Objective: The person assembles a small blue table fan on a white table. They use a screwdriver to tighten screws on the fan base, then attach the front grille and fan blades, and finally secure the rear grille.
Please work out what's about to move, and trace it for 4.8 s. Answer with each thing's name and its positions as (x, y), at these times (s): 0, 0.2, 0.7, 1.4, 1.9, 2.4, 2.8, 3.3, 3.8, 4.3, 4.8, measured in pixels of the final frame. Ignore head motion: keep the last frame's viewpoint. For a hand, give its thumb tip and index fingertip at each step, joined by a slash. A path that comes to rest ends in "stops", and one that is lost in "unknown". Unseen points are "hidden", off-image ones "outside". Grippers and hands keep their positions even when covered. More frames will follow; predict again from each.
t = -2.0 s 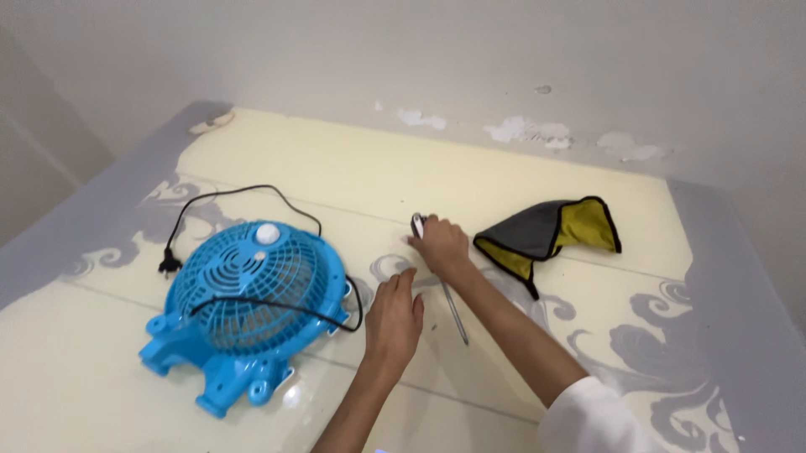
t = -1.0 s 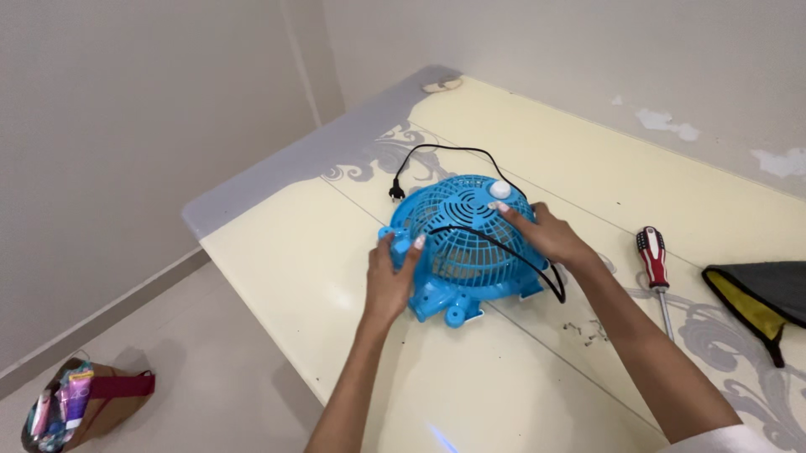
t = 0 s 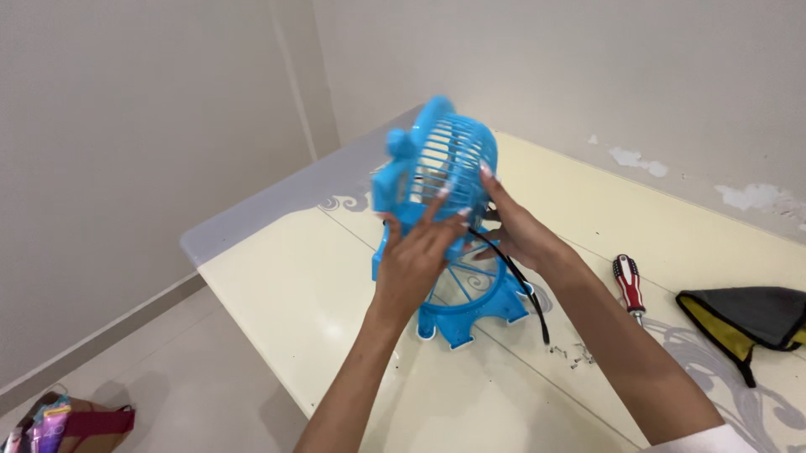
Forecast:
blue fan rear housing with blades and cord: (441, 170) (459, 199) (452, 233) (456, 237) (450, 200) (501, 185) (521, 188) (457, 231) (431, 270) (426, 265) (426, 265)
blue spoked front grille with white feet: (460, 283) (460, 283) (460, 283) (460, 283) (460, 283) (446, 271) (421, 248) (308, 216) (350, 198) (393, 231) (429, 224)
left hand: (452, 251)/(464, 225) (461, 262)/(469, 249) (461, 300)/(472, 294) (394, 231)/(365, 221) (374, 205)/(385, 198) (413, 274)/(375, 255) (369, 262)/(341, 235) (306, 207)/(273, 170) (383, 221)/(368, 158) (456, 254)/(462, 197) (393, 222)/(375, 185)
right hand: (493, 170)/(480, 181) (502, 164)/(467, 194) (506, 195)/(483, 221) (513, 235)/(497, 231) (523, 213)/(500, 208) (563, 215)/(537, 197) (576, 222)/(549, 199) (514, 246)/(496, 233) (496, 255)/(503, 239) (473, 194)/(451, 202) (522, 160)/(495, 181)

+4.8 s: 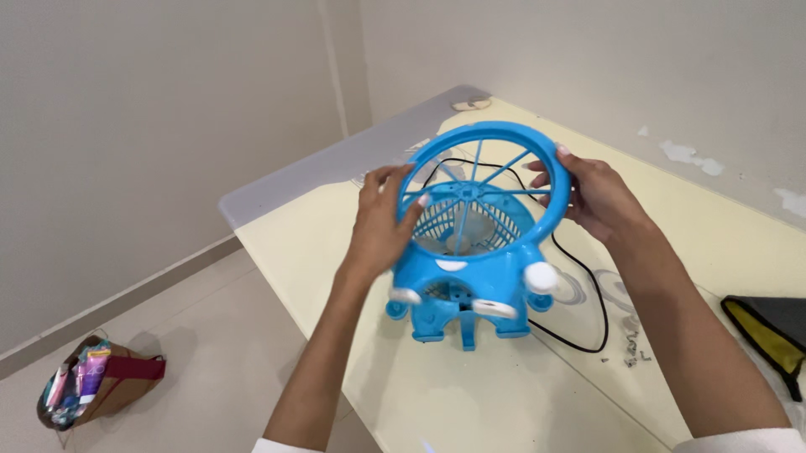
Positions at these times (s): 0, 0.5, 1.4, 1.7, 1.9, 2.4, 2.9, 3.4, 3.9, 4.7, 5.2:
blue spoked front grille with white feet: (471, 204) (451, 220) (458, 242) (459, 239) (458, 241) (462, 240) (464, 240) (462, 240) (465, 240) (468, 241) (466, 249)
left hand: (427, 203)/(410, 164) (379, 217)/(364, 196) (391, 233)/(375, 213) (392, 224)/(378, 205) (390, 219)/(379, 202) (396, 217)/(384, 199) (399, 214)/(390, 197) (395, 218)/(385, 200) (398, 219)/(389, 212) (402, 217)/(388, 200) (399, 213)/(392, 207)
right hand: (564, 147)/(533, 167) (520, 193)/(517, 202) (525, 225)/(532, 211) (526, 228)/(534, 215) (525, 230)/(532, 217) (528, 230)/(534, 215) (533, 233)/(538, 215) (530, 230)/(535, 213) (532, 227)/(539, 211) (530, 234)/(532, 229) (527, 254)/(531, 246)

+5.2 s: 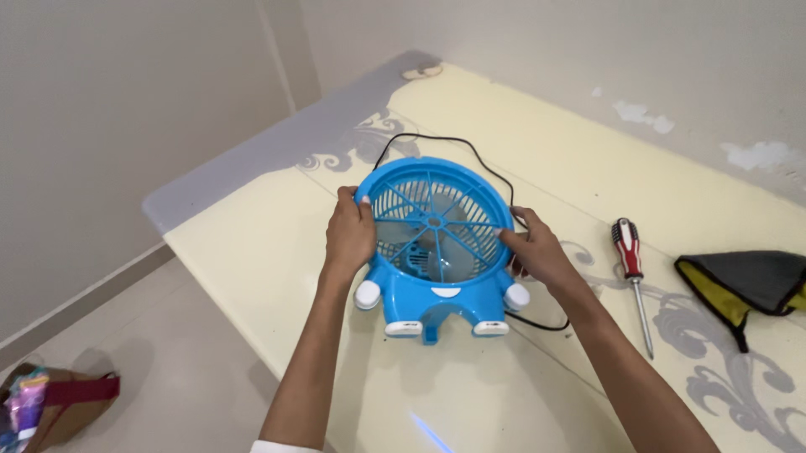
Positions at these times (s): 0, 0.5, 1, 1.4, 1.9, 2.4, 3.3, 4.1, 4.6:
blue fan rear housing with blades and cord: (435, 235) (434, 238) (439, 249) (438, 248) (438, 237) (430, 217) (476, 170) (415, 206) (402, 226)
blue spoked front grille with white feet: (436, 232) (431, 235) (441, 245) (437, 245) (435, 234) (420, 219) (447, 202) (385, 241) (386, 286)
left hand: (363, 198)/(356, 191) (358, 223)/(353, 209) (397, 182)/(394, 175) (392, 183)/(387, 180) (373, 188)/(369, 186) (347, 198)/(346, 196) (403, 185)/(393, 183) (367, 212)/(332, 206) (347, 241)/(325, 241)
right hand: (501, 232)/(505, 222) (468, 157)/(474, 175) (478, 181)/(480, 201) (495, 187)/(493, 207) (519, 256)/(513, 274) (498, 210)/(509, 221) (502, 207)/(514, 185) (425, 281)/(415, 262) (405, 313)/(395, 297)

